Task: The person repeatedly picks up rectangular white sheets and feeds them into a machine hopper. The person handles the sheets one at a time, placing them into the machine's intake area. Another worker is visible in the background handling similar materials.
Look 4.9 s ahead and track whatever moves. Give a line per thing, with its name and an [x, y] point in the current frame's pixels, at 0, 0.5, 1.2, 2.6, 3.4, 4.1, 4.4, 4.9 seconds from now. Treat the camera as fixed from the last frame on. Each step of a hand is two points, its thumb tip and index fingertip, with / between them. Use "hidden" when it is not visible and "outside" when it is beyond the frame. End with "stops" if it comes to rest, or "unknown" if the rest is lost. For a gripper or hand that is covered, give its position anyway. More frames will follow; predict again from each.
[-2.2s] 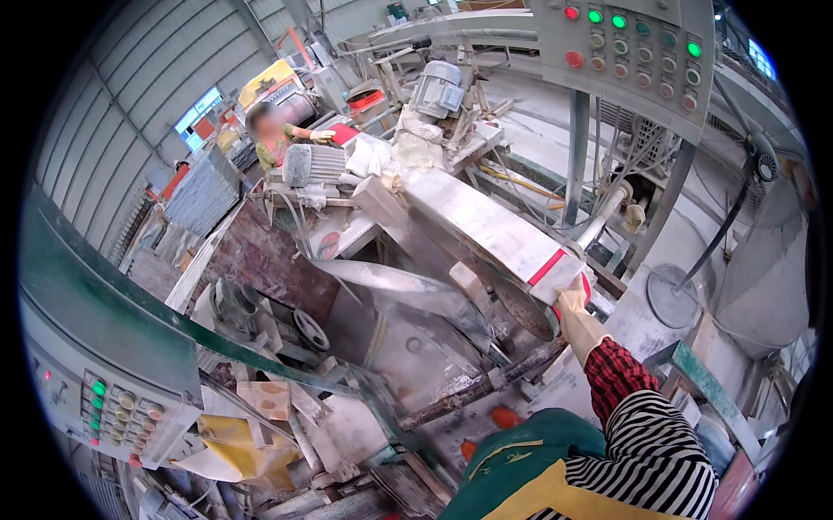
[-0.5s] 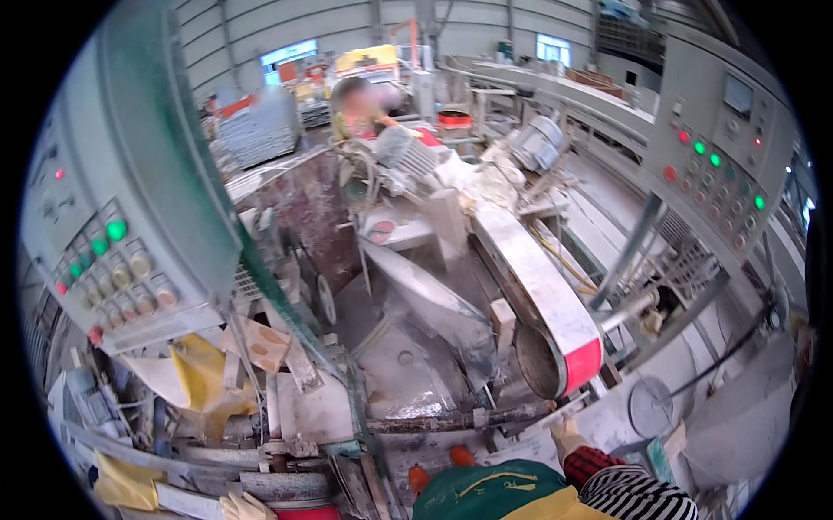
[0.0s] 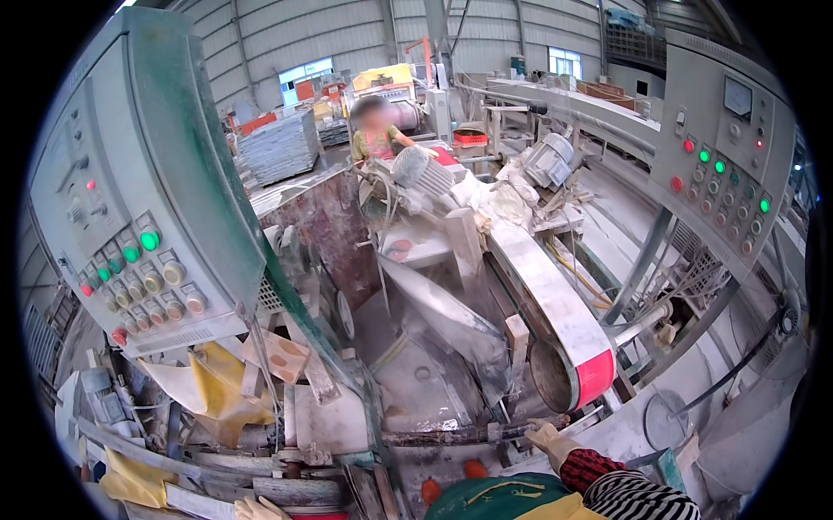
white rectangular stone tile: hidden hidden hidden hidden hidden [412, 395] [540, 362] [590, 350]
left hand: [259, 499]/[248, 502] [261, 499]/[255, 503] [269, 501]/[260, 503] [284, 503]/[271, 503] [267, 512]/[234, 506] [417, 426]/[400, 389] [369, 435]/[355, 409] [269, 511]/[255, 497]
right hand: [525, 433]/[528, 420] [536, 443]/[537, 438] [524, 448]/[523, 440] [523, 449]/[522, 442] [512, 452]/[513, 442] [424, 412]/[419, 399] [531, 374]/[549, 355] [577, 358]/[597, 349]

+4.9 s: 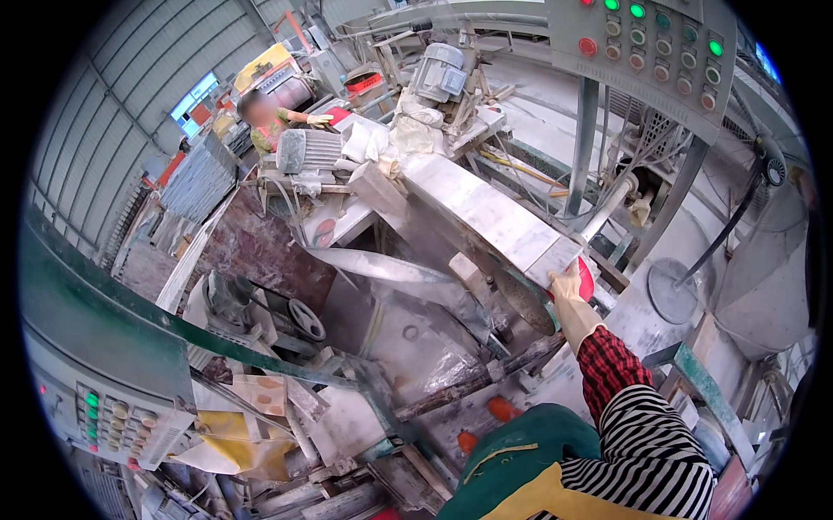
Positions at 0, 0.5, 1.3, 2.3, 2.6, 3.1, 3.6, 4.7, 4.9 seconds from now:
white rectangular stone tile: hidden hidden hidden [325, 484] [400, 383] [557, 281] [569, 266] [565, 265] [557, 263]
left hand: outside outside outside [349, 480]/[331, 474] [433, 409]/[402, 379] [326, 514]/[303, 510] outside outside outside
right hand: [548, 271]/[568, 252] [549, 272]/[573, 257] [578, 347]/[582, 332] [476, 383]/[475, 369] [409, 400]/[403, 372] [557, 291]/[578, 269] [565, 274]/[580, 257] [549, 289]/[564, 255] [538, 298]/[545, 256]

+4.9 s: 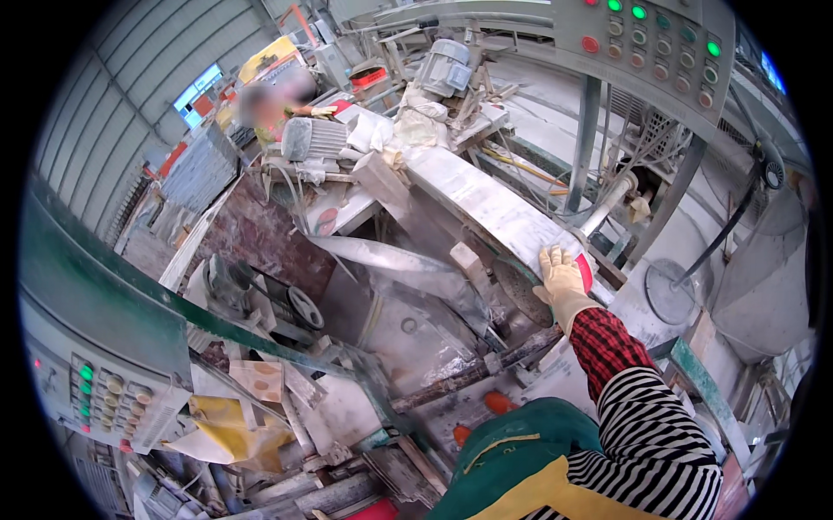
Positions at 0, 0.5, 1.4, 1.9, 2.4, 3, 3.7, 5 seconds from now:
white rectangular stone tile: [557, 256] [552, 250] [553, 248] [544, 248] hidden hidden hidden [541, 241]
white rectangular stone tile: hidden hidden hidden hidden outside outside [329, 478] [570, 270]
left hand: outside/[307, 513] outside/[310, 514] [326, 507]/[308, 518] [335, 510]/outside [327, 513]/outside [319, 518]/outside [352, 476]/[323, 474] unknown
right hand: [538, 289]/[546, 248] [549, 277]/[546, 248] [550, 264]/[546, 240] [539, 275]/[543, 238] [530, 270]/[540, 247] [490, 330]/[493, 310] [462, 365]/[461, 355] [567, 283]/[581, 262]

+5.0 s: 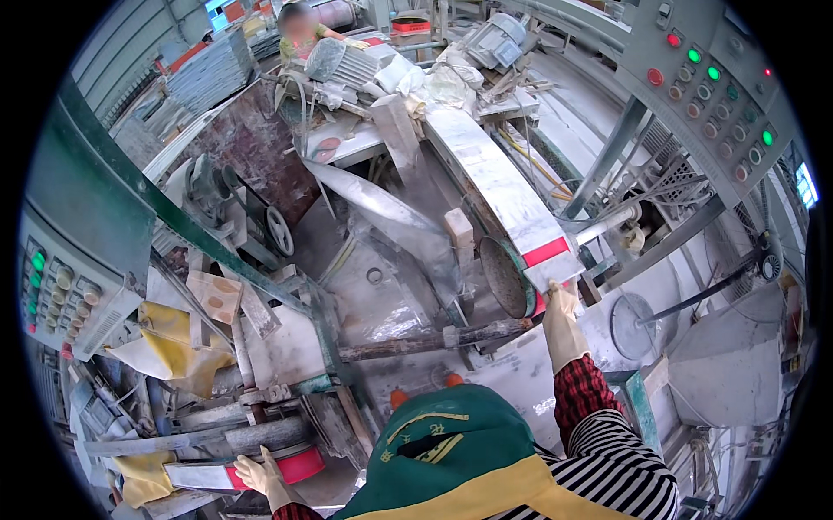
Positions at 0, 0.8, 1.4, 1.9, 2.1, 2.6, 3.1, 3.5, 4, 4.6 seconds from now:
white rectangular stone tile: [554, 270] [553, 256] [548, 250] [543, 243] hidden hidden hidden hidden hidden hidden
right hand: [549, 282]/[567, 267] [545, 262]/[570, 263] [526, 271]/[551, 239] [514, 258]/[527, 229] [518, 257]/[531, 229] [521, 260]/[536, 231] [533, 253]/[536, 227] [532, 254]/[534, 230] [544, 248]/[538, 231] [516, 252]/[519, 231]

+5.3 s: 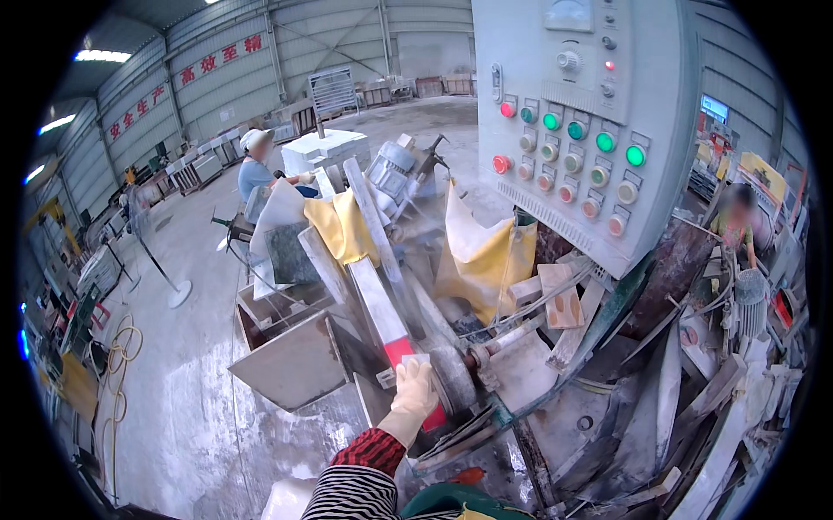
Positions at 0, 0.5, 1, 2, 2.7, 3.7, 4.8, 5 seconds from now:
white rectangular stone tile: [415, 365] [557, 419] [601, 483] outside outside outside stops
white rectangular stone tile: hidden hidden hidden hidden hidden hidden [413, 363] [454, 382]
left hand: [435, 392]/[429, 364] [548, 443]/[567, 408] [472, 366]/[463, 346] [425, 376]/[415, 347] [422, 385]/[417, 352] [406, 342]/[384, 322] [421, 378]/[421, 364] [463, 389]/[469, 374]
right hand: [560, 517]/[573, 511] [556, 461]/[566, 444] [611, 491]/[611, 489] outside outside outside [539, 513]/[546, 508] [549, 489]/[553, 483]

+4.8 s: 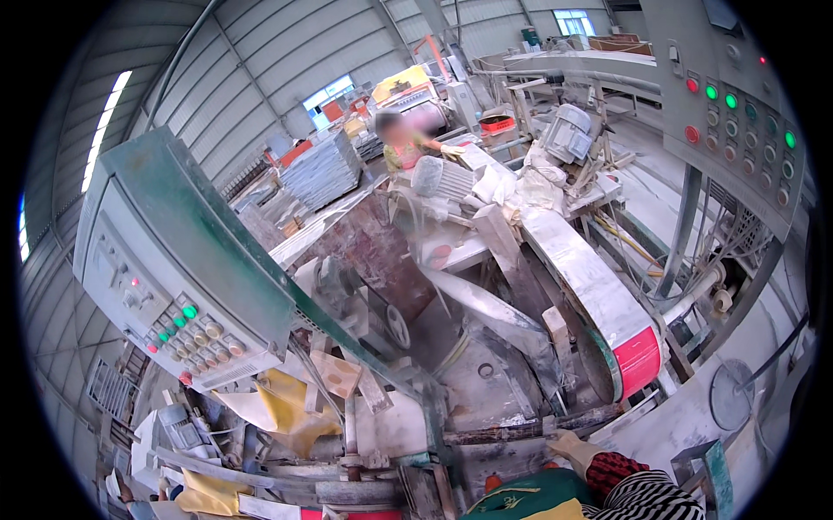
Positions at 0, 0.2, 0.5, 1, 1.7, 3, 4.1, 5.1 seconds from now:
white rectangular stone tile: [333, 515] [356, 496] [439, 414] [607, 363] [635, 340] [633, 334] [632, 329] hidden
left hand: [348, 516]/[339, 509] [364, 493]/[357, 481] [454, 437]/[433, 411] [340, 491]/[317, 483] [341, 508]/[319, 506] [358, 506]/[329, 507] [341, 505]/[307, 509] unknown
right hand: [542, 444]/[542, 435] [515, 437]/[513, 430] [448, 431]/[441, 419] [607, 370]/[624, 354] [631, 349]/[646, 334] [608, 354]/[626, 324] [612, 354]/[623, 314] unknown

